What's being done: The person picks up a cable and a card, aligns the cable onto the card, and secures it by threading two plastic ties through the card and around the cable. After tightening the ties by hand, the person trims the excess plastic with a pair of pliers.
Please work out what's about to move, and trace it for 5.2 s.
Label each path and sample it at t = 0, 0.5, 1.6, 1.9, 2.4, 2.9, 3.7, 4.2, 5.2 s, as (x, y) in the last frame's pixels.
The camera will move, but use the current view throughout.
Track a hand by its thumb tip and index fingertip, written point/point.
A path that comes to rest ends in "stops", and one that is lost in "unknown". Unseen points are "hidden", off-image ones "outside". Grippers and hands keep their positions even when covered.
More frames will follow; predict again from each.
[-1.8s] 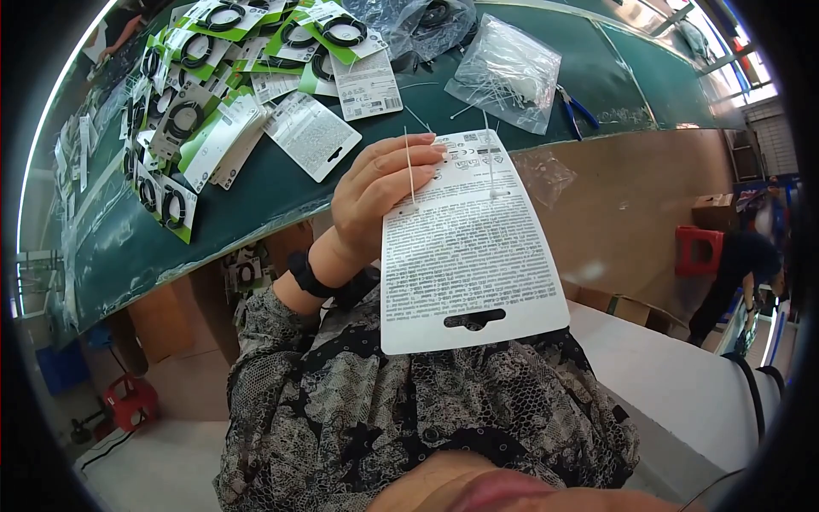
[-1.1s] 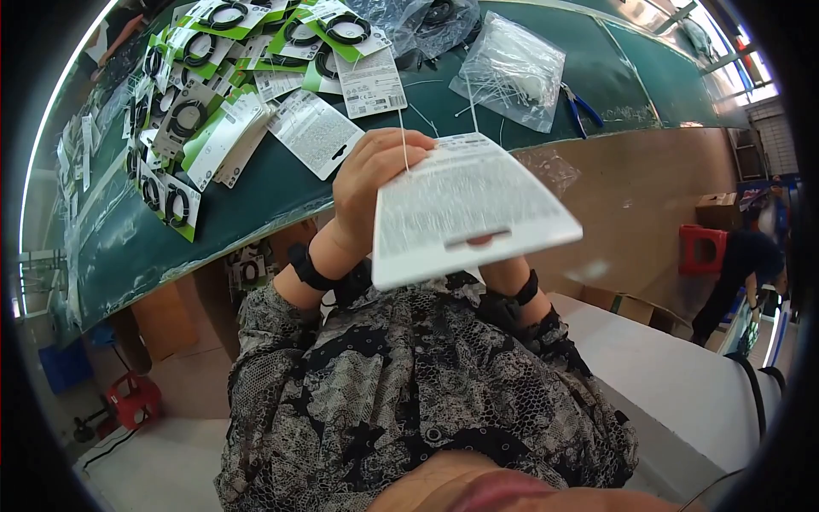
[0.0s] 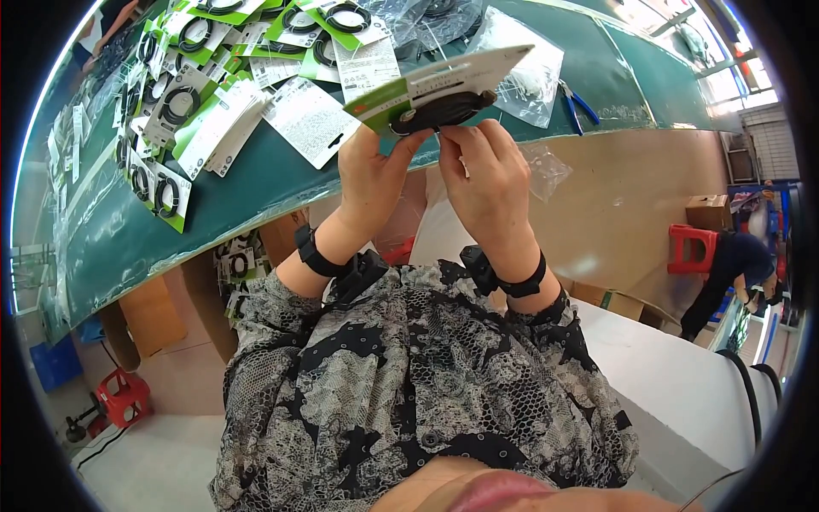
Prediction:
green-white card with mounted black cable: (435, 92) (481, 205) (393, 106) (400, 103) (403, 104) (394, 104) (392, 108) (361, 90) (271, 26)
left hand: (422, 133)/(408, 115) (435, 172)/(424, 145) (399, 148)/(396, 121) (398, 137)/(399, 120) (406, 137)/(404, 121) (395, 133)/(392, 121) (391, 140)/(383, 125) (347, 104)/(354, 100) (447, 17)/(449, 5)
right hand: (453, 140)/(452, 131) (444, 210)/(466, 149) (437, 138)/(427, 130) (428, 153)/(422, 134) (427, 136)/(429, 114) (425, 110)/(423, 87) (373, 99)/(372, 78) (451, 97)/(452, 78) (449, 107)/(446, 101)

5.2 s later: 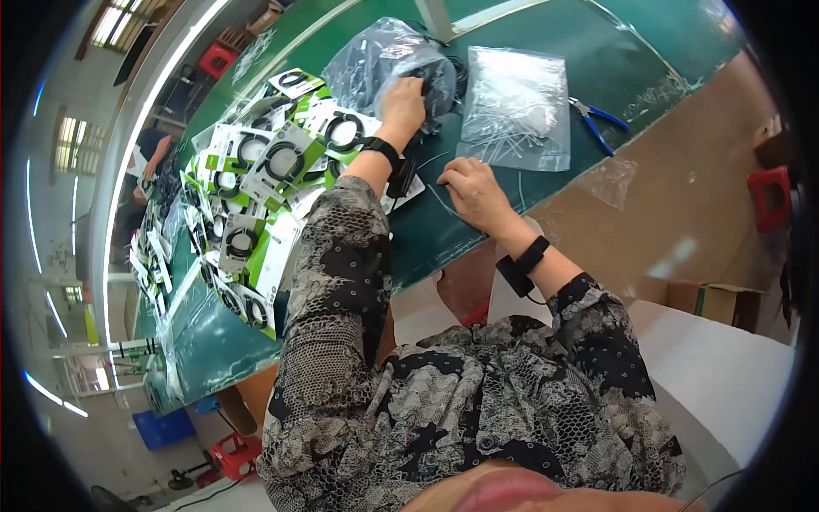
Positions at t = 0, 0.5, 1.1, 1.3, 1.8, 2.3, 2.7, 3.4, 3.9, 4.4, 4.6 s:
coiled black USB cable: hidden (402, 148) (394, 252) (396, 256) (414, 247) (409, 234) (418, 244) (385, 249) (408, 254) (411, 252) (409, 238)
left hand: (422, 90)/(418, 76) (372, 144)/(385, 146) (377, 239)/(393, 239) (373, 244)/(392, 245) (402, 278)/(427, 276) (381, 281)/(395, 253) (378, 258)/(391, 248) (412, 267)/(413, 262) (423, 282)/(420, 261) (406, 280)/(415, 267) (385, 282)/(389, 272)
right hand: (453, 185)/(447, 182) (448, 166)/(438, 167) (400, 255)/(394, 231) (406, 259)/(398, 233) (415, 242)/(407, 223) (453, 218)/(438, 211) (462, 236)/(447, 231) (421, 252)/(419, 241) (443, 231)/(440, 236) (423, 243)/(426, 239) (426, 234)/(428, 232)

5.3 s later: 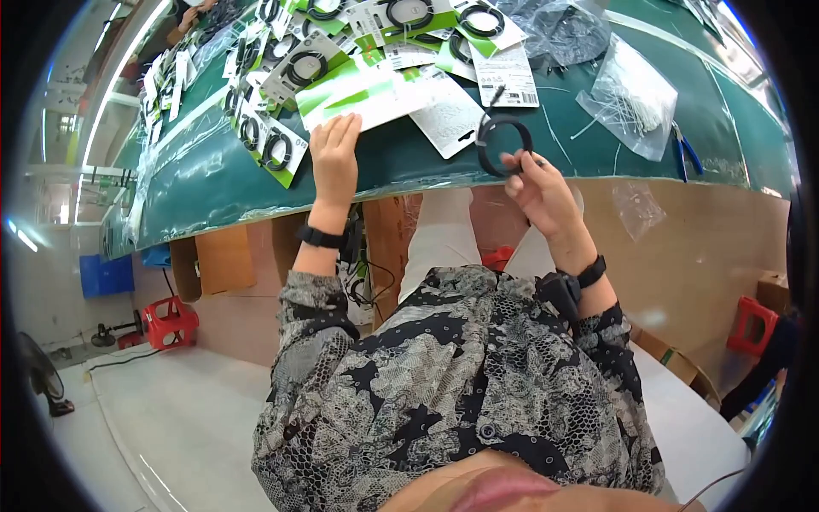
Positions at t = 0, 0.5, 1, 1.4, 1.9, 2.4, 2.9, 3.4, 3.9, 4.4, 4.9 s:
coiled black USB cable: (504, 145) (536, 129) (538, 136) (514, 149) (524, 153) (516, 151) (516, 154) (503, 142) (497, 110) (526, 112) (538, 126)
green-white packaging card: (361, 97) (478, 120) (494, 139) (502, 148) (511, 152) (518, 157) (517, 158) (511, 147) (514, 115) (547, 116) (556, 131)
white plastic zip tie: hidden hidden hidden hidden hidden hidden hidden hidden (584, 153) (545, 162) (528, 150)
left hand: (355, 137)/(360, 117) (420, 164)/(414, 144) (494, 155)/(495, 159) (504, 157)/(498, 156) (496, 161)/(499, 155) (508, 173)/(508, 154) (512, 173)/(506, 152) (500, 158)/(489, 136) (487, 122)/(486, 119) (510, 121)/(514, 126) (526, 137)/(532, 136)
right hand: (529, 152)/(518, 153) (559, 143)/(546, 143) (558, 151)/(549, 149) (534, 165)/(531, 151) (552, 177)/(543, 163) (533, 183)/(528, 172) (535, 186)/(535, 172) (592, 123)/(604, 129) (593, 168)/(596, 161) (559, 176)/(559, 169) (554, 165)/(558, 153)

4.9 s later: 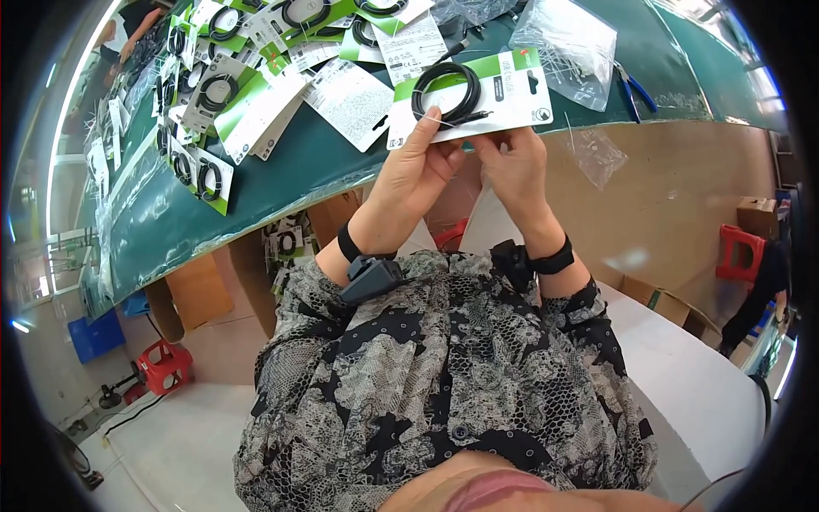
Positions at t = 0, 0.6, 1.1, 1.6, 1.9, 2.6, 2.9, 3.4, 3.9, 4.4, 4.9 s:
coiled black USB cable: (445, 95) (446, 94) (463, 105) (521, 154) (554, 195) (546, 203) (510, 134) (588, 216) (589, 231) (593, 230) (485, 108)
green-white packaging card: (468, 96) (453, 101) (458, 99) (486, 141) (499, 162) (509, 155) (473, 111) (528, 169) (531, 182) (535, 188) (469, 83)
white plastic zip tie: (442, 123) (460, 147) (462, 125) hidden hidden hidden hidden hidden hidden hidden (525, 161)
left hand: (433, 111)/(443, 107) (443, 125)/(431, 102) (444, 135)/(429, 104) (455, 148)/(451, 121) (463, 171)/(473, 145) (466, 152)/(471, 128) (452, 124)/(434, 87) (470, 165)/(479, 145) (476, 176)/(490, 159) (481, 186)/(499, 168) (461, 123)/(452, 105)
right hand: (475, 132)/(477, 119) (489, 161)/(486, 149) (481, 153)/(478, 151) (470, 164)/(475, 153) (466, 179)/(473, 154) (464, 166)/(469, 149) (485, 148)/(466, 120) (453, 227)/(441, 212) (470, 238)/(454, 228) (462, 232)/(452, 218) (505, 160)/(522, 150)

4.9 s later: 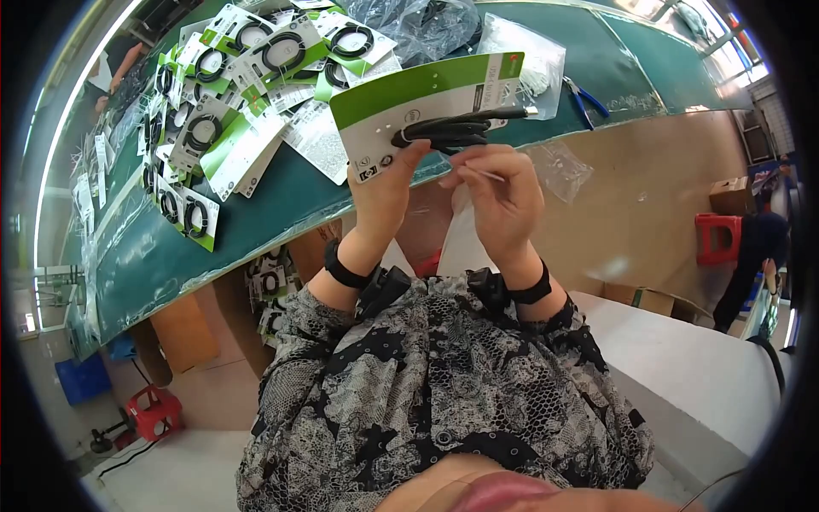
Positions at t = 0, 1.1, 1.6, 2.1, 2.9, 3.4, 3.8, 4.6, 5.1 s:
coiled black USB cable: (444, 133) (436, 119) (461, 134) (423, 134) (435, 137) (430, 138) (436, 148) (401, 142) (414, 151)
green-white packaging card: (429, 113) (420, 115) (443, 135) (428, 127) (436, 136) (437, 137) (443, 146) (402, 143) (408, 152)
white plastic zip tie: (480, 172) (443, 136) (435, 153) (428, 168) (436, 170) (434, 168) (436, 178) (411, 164) (413, 175)
left hand: (424, 148)/(415, 134) (423, 140)/(409, 121) (432, 156)/(429, 139) (409, 156)/(407, 136) (423, 160)/(420, 138) (420, 161)/(418, 141) (416, 167)/(418, 148) (394, 163)/(391, 147) (403, 175)/(398, 156)
right hand: (462, 173)/(476, 163) (459, 150)/(456, 140) (451, 148)/(454, 140) (498, 132)/(500, 118) (456, 155)/(461, 133) (452, 156)/(460, 131) (438, 166)/(448, 144) (450, 169)/(458, 152) (441, 180)/(437, 160)

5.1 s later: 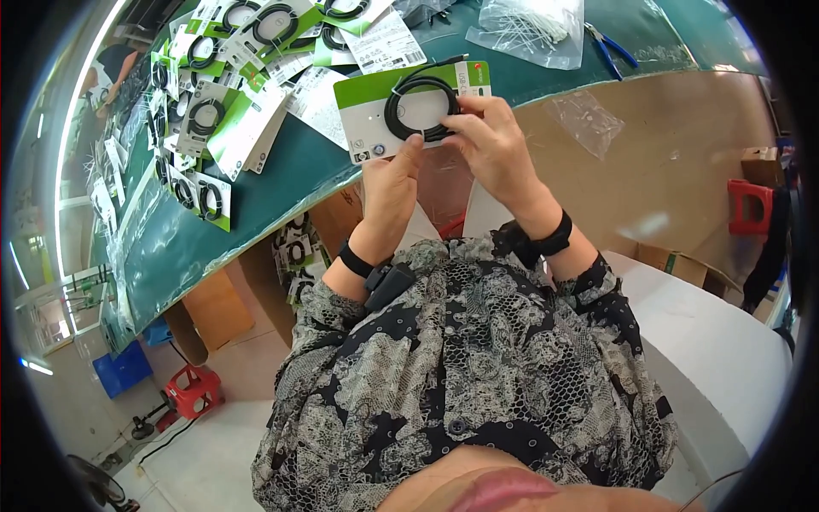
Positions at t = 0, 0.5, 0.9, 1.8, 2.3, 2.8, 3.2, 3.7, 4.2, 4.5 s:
coiled black USB cable: (421, 109) (413, 96) (464, 144) (479, 108) (482, 120) (394, 114) (406, 98) (417, 80) (420, 55) (413, 44)
green-white packaging card: (415, 110) (406, 99) (462, 137) (462, 103) (467, 119) (395, 116) (407, 102) (407, 86) (426, 58) (425, 38)
white plastic zip tie: (424, 134) (457, 148) (487, 161) (480, 84) (485, 96) (382, 92) (393, 78) (402, 56) (405, 33) hidden
white plastic zip tie: hidden hidden hidden hidden hidden hidden hidden (509, 42) (509, 20) (445, 83)
left hand: (411, 135)/(406, 116) (411, 123)/(405, 105) (412, 174)/(413, 148) (430, 114)/(438, 103) (450, 135)/(445, 120) (366, 142)/(362, 127) (372, 130)/(370, 118) (387, 112)/(377, 97) (391, 89)/(393, 81) (380, 79)/(398, 75)
right hand: (455, 139)/(447, 117) (447, 125)/(448, 96) (485, 85)/(479, 57) (478, 139)/(477, 127) (480, 148)/(478, 143) (540, 41)/(539, 29) (512, 32)/(512, 31) (522, 36)/(518, 30) (518, 22)/(517, 17) (474, 83)/(472, 74)

